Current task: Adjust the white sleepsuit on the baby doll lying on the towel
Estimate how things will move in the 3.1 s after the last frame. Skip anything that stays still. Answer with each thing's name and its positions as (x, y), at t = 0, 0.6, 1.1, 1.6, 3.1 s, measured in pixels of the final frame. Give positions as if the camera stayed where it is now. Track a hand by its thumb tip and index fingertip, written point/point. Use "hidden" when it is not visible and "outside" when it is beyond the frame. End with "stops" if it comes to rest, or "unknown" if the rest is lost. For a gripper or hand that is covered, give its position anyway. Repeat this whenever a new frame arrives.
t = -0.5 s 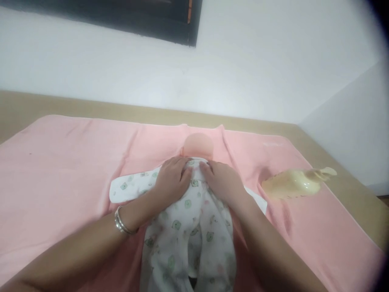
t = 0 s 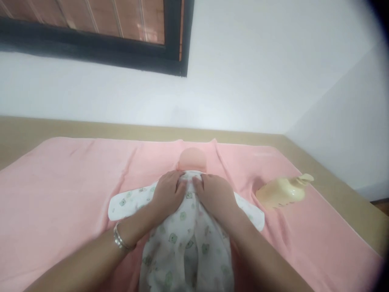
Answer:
baby doll in white patterned sleepsuit: (188, 227) (186, 216) (186, 219) (185, 217) (185, 232)
left hand: (184, 179)/(186, 174) (178, 179)/(181, 177) (177, 178)/(181, 181) stops
right hand: (197, 178)/(202, 186) (195, 176)/(197, 184) (194, 177)/(198, 184) (196, 176)/(199, 181) (196, 183)/(199, 170)

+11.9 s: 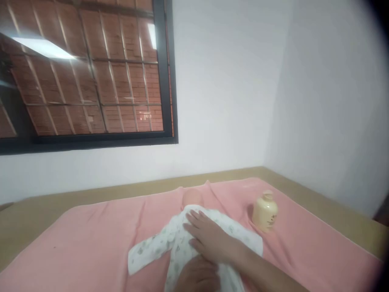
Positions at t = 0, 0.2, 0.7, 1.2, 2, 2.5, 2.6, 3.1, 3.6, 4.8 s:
baby doll in white patterned sleepsuit: (185, 247) (192, 244) (196, 244) (194, 244) (202, 246) (200, 246) (200, 245) (204, 249) (203, 249) (205, 256)
left hand: outside (221, 291)/(223, 289) (220, 291)/(226, 288) (214, 281)/(223, 274) (193, 211)/(193, 216) (193, 210)/(191, 221) (194, 210)/(191, 220) (195, 209)/(195, 217) (194, 210)/(195, 214) (194, 211)/(193, 221)
right hand: (193, 239)/(186, 221) (193, 231)/(190, 212) (196, 229)/(191, 213) (202, 231)/(201, 226) (203, 207)/(207, 218) (198, 207)/(205, 216) (197, 207)/(205, 217) (199, 207)/(205, 217) (204, 211)/(207, 217) (200, 212)/(206, 219)

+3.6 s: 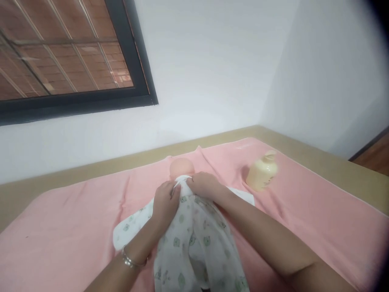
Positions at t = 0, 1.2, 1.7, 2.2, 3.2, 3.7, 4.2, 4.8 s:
baby doll in white patterned sleepsuit: (191, 224) (193, 230) stops
left hand: (178, 186)/(180, 189) (179, 186)/(178, 196) (179, 186)/(179, 197) (179, 186)/(179, 197) (179, 184)/(179, 191) stops

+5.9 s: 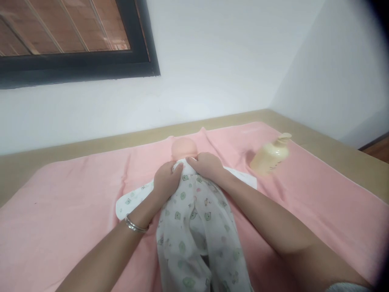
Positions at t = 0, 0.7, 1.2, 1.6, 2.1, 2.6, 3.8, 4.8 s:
baby doll in white patterned sleepsuit: (194, 208) (194, 209) (194, 210) (193, 210) (193, 210) (193, 210) (192, 204) (201, 224)
left hand: (180, 164)/(179, 172) (181, 163)/(177, 173) (180, 163)/(177, 173) (180, 163)/(178, 173) (180, 163)/(178, 173) (180, 163)/(178, 173) (178, 165)/(178, 171) (194, 192)/(184, 177)
right hand: (189, 158)/(196, 165) (189, 158)/(195, 165) (189, 157)/(195, 165) (189, 158)/(195, 165) (189, 157)/(195, 165) (189, 158)/(195, 165) (183, 161)/(193, 167) (193, 183)/(197, 171)

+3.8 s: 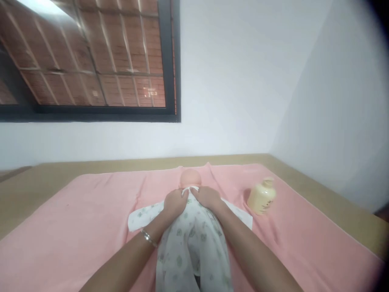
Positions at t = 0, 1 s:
baby doll in white patterned sleepsuit: (193, 229) (199, 251)
left hand: (187, 189)/(186, 196) (197, 212)/(190, 200)
right hand: (191, 187)/(198, 195) (197, 205)/(201, 197)

